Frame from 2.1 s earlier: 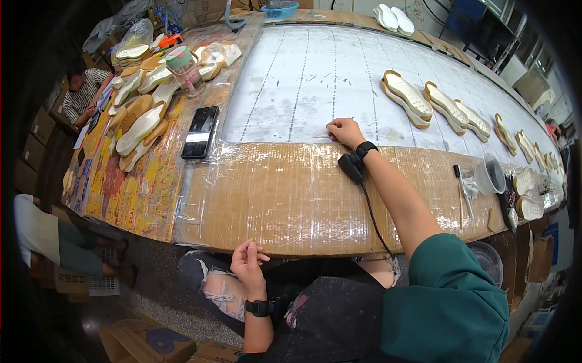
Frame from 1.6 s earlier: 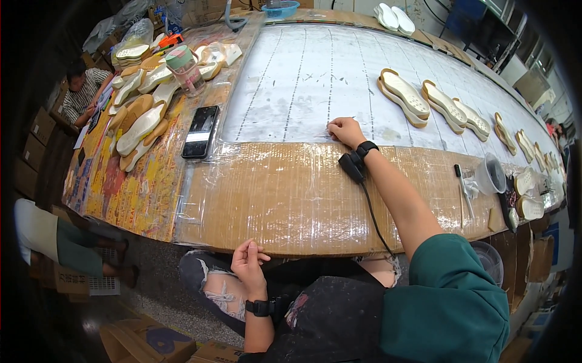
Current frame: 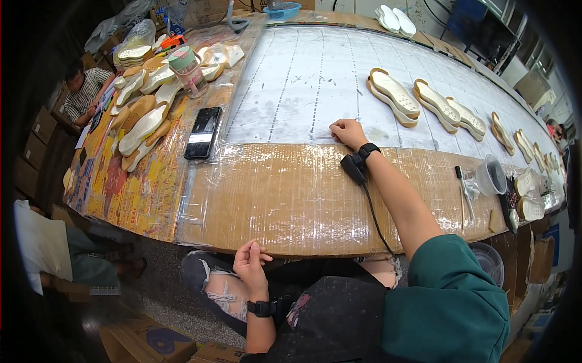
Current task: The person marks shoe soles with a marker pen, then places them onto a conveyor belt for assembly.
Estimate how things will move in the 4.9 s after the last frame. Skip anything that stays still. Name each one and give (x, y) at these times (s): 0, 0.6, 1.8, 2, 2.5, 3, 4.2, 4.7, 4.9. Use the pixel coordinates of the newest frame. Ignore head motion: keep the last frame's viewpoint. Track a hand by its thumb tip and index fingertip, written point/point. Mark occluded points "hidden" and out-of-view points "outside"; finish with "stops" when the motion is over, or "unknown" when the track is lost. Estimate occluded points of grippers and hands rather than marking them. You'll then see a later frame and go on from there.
thin marker pen with blue tip: (326, 138) hidden hidden hidden (362, 257) (347, 268) (351, 287) (295, 264) (300, 266)
white and tan shoe sole: (394, 92) (390, 90) (347, 105) (302, 160) (262, 308) (301, 301) (270, 341) (219, 295) outside
white and tan shoe sole: (391, 103) (386, 98) (360, 96) (334, 129) (280, 247) (312, 264) (298, 261) (242, 239) (269, 258)
right hand: (333, 128)/(331, 129) (399, 95)/(402, 98) (368, 117)/(357, 113) (364, 162)/(342, 148) (327, 239)/(318, 203) (320, 266)/(313, 213) (309, 262)/(302, 211) (267, 244)/(256, 204) (308, 232)/(300, 201)

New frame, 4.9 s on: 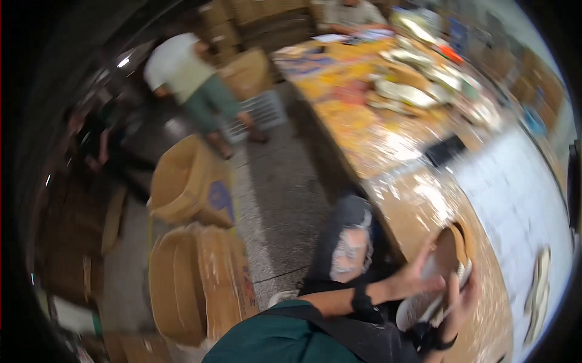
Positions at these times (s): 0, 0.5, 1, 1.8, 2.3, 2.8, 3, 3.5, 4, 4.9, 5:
thin marker pen with blue tip: (444, 292) (447, 301) (449, 310) (448, 311) (455, 292) (437, 319) (437, 320) (452, 324) (448, 323) (430, 324) (431, 322)
white and tan shoe sole: (436, 275) (420, 263) (425, 274) (424, 280) (417, 283) (419, 284) (420, 287) (421, 288) (417, 290) (408, 288) (407, 284)
white and tan shoe sole: (462, 268) (441, 252) (434, 280) (432, 285) (450, 270) (466, 283) stops
left hand: (441, 282)/(432, 230) (434, 264)/(422, 217) (436, 279)/(427, 226) (434, 284)/(431, 231) (421, 252)/(420, 236) (423, 259)/(423, 239) (432, 283)/(422, 241) (432, 287)/(427, 244) (425, 291)/(424, 247) (417, 280)/(413, 250) (416, 274)/(411, 247)
right hand: (454, 280)/(468, 258) (443, 261)/(450, 238) (446, 278)/(453, 251) (444, 286)/(454, 258) (467, 273)/(480, 253) (426, 297)/(439, 274) (429, 297)/(440, 276) (439, 296)/(437, 283) (436, 295)/(436, 281) (424, 293)/(428, 288) (424, 293)/(426, 287)

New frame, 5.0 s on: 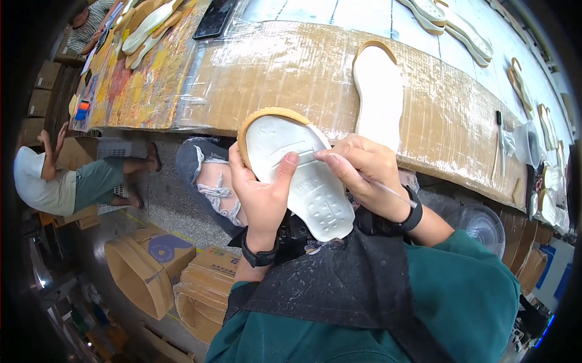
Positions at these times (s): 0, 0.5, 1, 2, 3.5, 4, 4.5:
thin marker pen with blue tip: (378, 184) (383, 172) hidden hidden (410, 189) (412, 167) (435, 131)
white and tan shoe sole: (298, 174) (323, 125) hidden hidden hidden hidden hidden
pair of white and tan shoe soles: (423, 12) (423, 12) (423, 12) outside (293, 123) (338, 136) (380, 102)
left hand: (297, 154)/(261, 133) (286, 95)/(295, 92) (366, 119)/(361, 94) (306, 113)/(306, 107) (262, 125)/(296, 94) (321, 150)/(335, 124) (365, 109)/(358, 81)
right hand: (331, 162)/(326, 154) (368, 176)/(370, 134) (553, 286)/(555, 273) (428, 14)/(424, 14) (378, 200)/(370, 117) (375, 141)/(369, 87) (414, 104)/(418, 74)

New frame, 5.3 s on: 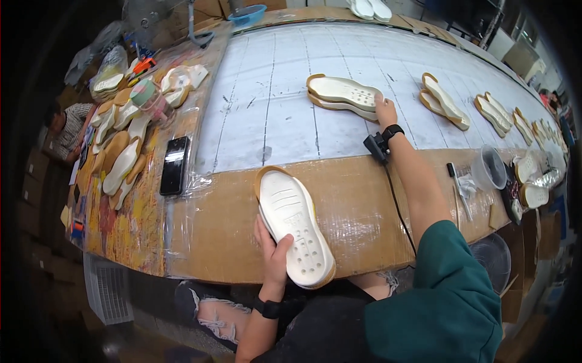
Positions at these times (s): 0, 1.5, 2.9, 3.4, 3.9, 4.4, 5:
thin marker pen with blue tip: hidden (303, 312) (351, 278) (354, 255) hidden hidden hidden
pair of white and tan shoe soles: hidden (295, 261) hidden hidden (331, 254) (326, 246) (326, 254)
pair of white and tan shoe soles: (346, 96) (252, 337) (291, 272) (305, 236) (295, 241) (286, 253) (291, 234)
pair of white and tan shoe soles: (444, 101) (444, 101) (444, 101) (444, 101) (425, 97) (423, 105) (382, 105)
right hand: (373, 97)/(386, 99) (266, 326)/(275, 262) (321, 270)/(328, 220) (338, 231)/(335, 214) (441, 101)/(454, 110) (455, 105)/(456, 106) (386, 110)/(382, 115)

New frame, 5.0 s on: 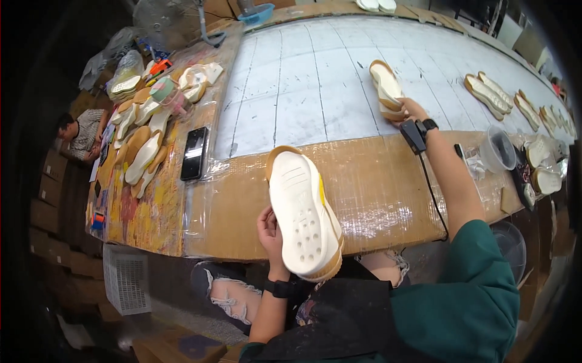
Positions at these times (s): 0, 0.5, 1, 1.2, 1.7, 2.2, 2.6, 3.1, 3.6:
thin marker pen with blue tip: hidden (355, 237) (280, 304) (279, 287) (274, 297) (275, 295) (283, 310) (249, 307) (277, 297)
pair of white and tan shoe soles: (302, 213) (296, 215) (286, 219) stops
pair of white and tan shoe soles: (387, 91) (192, 236) (190, 332) (203, 326) (205, 332) (196, 325) (179, 331) (192, 313) (207, 323)
left hand: (279, 219)/(268, 208) (226, 306)/(217, 231) (227, 281)/(237, 256) (241, 291)/(252, 270) (252, 286)/(249, 256) (203, 264)/(218, 236) (200, 288)/(210, 261) (265, 296)/(264, 277) (243, 286)/(241, 257)
right hand: (393, 97)/(390, 102) (314, 250)/(318, 170) (239, 296)/(216, 249) (233, 284)/(219, 245) (233, 310)/(216, 256) (249, 317)/(239, 243) (258, 322)/(241, 274) (216, 313)/(195, 267) (233, 293)/(230, 247)

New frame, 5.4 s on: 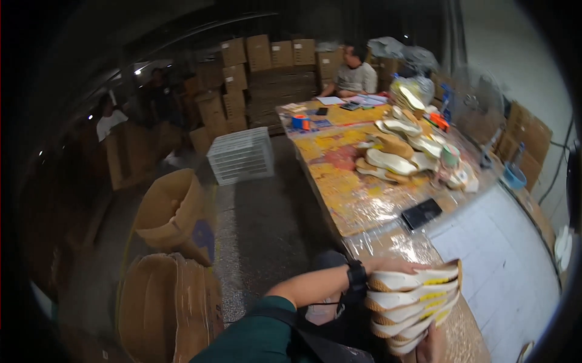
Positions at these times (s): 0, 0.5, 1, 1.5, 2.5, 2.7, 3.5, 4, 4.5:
white and tan shoe sole: (414, 343) (405, 295) (390, 241) (412, 130) (394, 136) stops
pair of white and tan shoe soles: (416, 327) (425, 325) (393, 223) (409, 116) (396, 124) stops
pair of white and tan shoe soles: (415, 307) (425, 306) (400, 201) (408, 107) (396, 118) stops
pair of white and tan shoe soles: (414, 282) (429, 281) (409, 179) (410, 102) (397, 111) stops
left hand: (416, 278)/(433, 270) (425, 276)/(442, 275) (351, 170)/(362, 167) (328, 263)/(330, 258) (343, 253)/(342, 253) (345, 252)/(344, 252) (339, 253)/(338, 251) stops
right hand: (433, 318)/(428, 308) (417, 341)/(427, 320) (414, 217)/(392, 208) (417, 122)/(413, 124) (428, 231)/(411, 230) (454, 257)/(439, 250) (435, 257)/(422, 253) stops

